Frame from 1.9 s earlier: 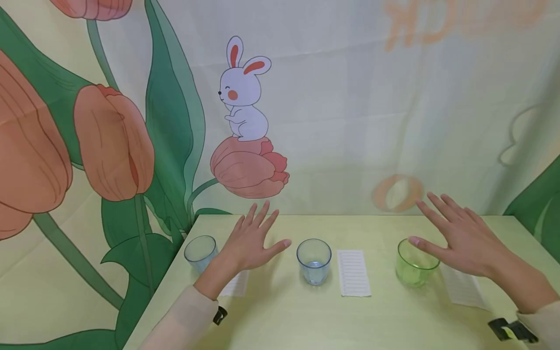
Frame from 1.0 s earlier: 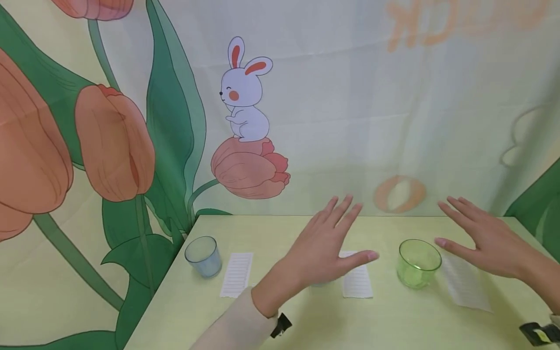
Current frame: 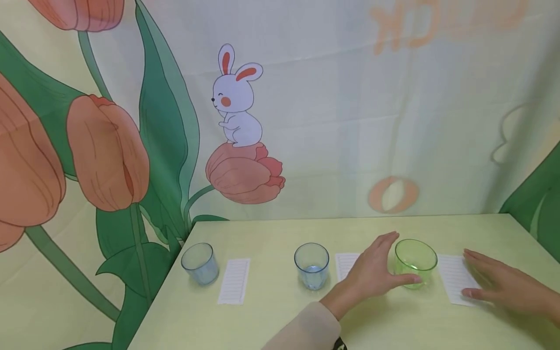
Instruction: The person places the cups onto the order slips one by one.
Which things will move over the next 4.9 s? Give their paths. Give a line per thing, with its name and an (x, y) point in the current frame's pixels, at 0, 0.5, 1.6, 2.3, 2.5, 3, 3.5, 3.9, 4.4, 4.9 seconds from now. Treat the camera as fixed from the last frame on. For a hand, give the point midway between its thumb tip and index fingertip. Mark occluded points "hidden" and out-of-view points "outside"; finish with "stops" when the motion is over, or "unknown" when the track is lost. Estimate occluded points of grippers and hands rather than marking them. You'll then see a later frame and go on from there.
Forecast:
green translucent cup: (414, 263) (414, 263) (414, 263) (433, 256) (444, 255) (453, 260) (457, 260) (458, 261) (463, 263) (464, 263)
left hand: (399, 247) (404, 248) (406, 250) (423, 242) (433, 243) (441, 247) (445, 246) (445, 248) (449, 250) (450, 250)

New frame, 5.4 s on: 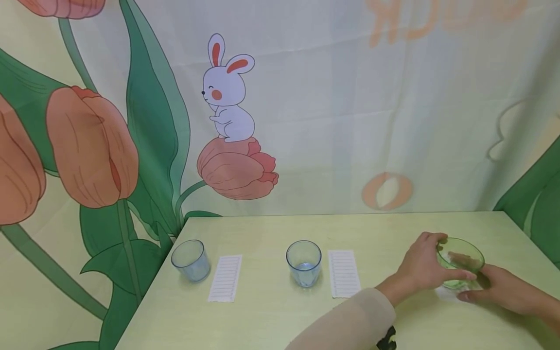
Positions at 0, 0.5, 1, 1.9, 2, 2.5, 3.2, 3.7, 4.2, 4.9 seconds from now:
left hand: (445, 250) (445, 251) (431, 247) (328, 226) (319, 226) (300, 236) (296, 246) (298, 247) stops
right hand: (441, 263) (440, 264) (451, 252) (413, 235) (403, 236) (377, 240) (350, 261) (348, 263) stops

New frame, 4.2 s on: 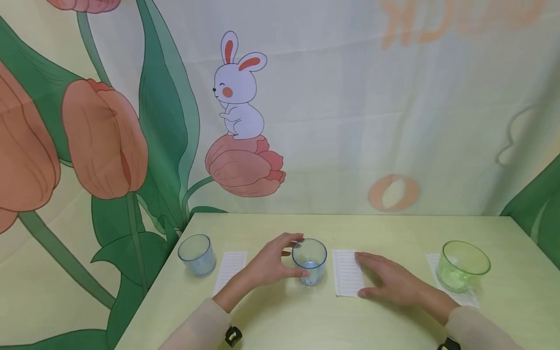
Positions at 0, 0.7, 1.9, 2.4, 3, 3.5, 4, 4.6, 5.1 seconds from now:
clear blue cup with dark blue rim: (310, 262) (310, 262) (348, 260) stops
left hand: (304, 247) (306, 248) (340, 247) (343, 248) (343, 248) (343, 249) (343, 248) (335, 241) (310, 219)
right hand: (352, 265) (352, 265) (348, 268) (349, 267) (348, 267) (348, 267) (349, 268) (358, 254) (348, 235)

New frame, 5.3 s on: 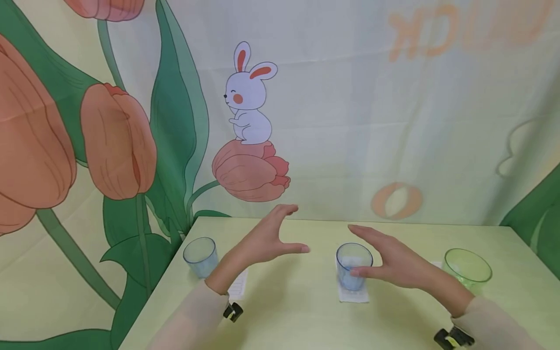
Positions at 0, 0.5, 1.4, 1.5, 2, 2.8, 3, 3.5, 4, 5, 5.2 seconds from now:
pale blue translucent cup: (201, 258) (201, 258) (201, 258) (201, 258) (201, 258) (203, 258) (203, 258) (204, 258) (204, 258) (231, 261) (231, 261)
left hand: (301, 222) (263, 209) (214, 228) (211, 231) (206, 237) (209, 243) (209, 243) (209, 243) (209, 243) (235, 247) (236, 247)
right hand: (345, 243) (318, 244) (263, 258) (259, 260) (251, 261) (250, 268) stops

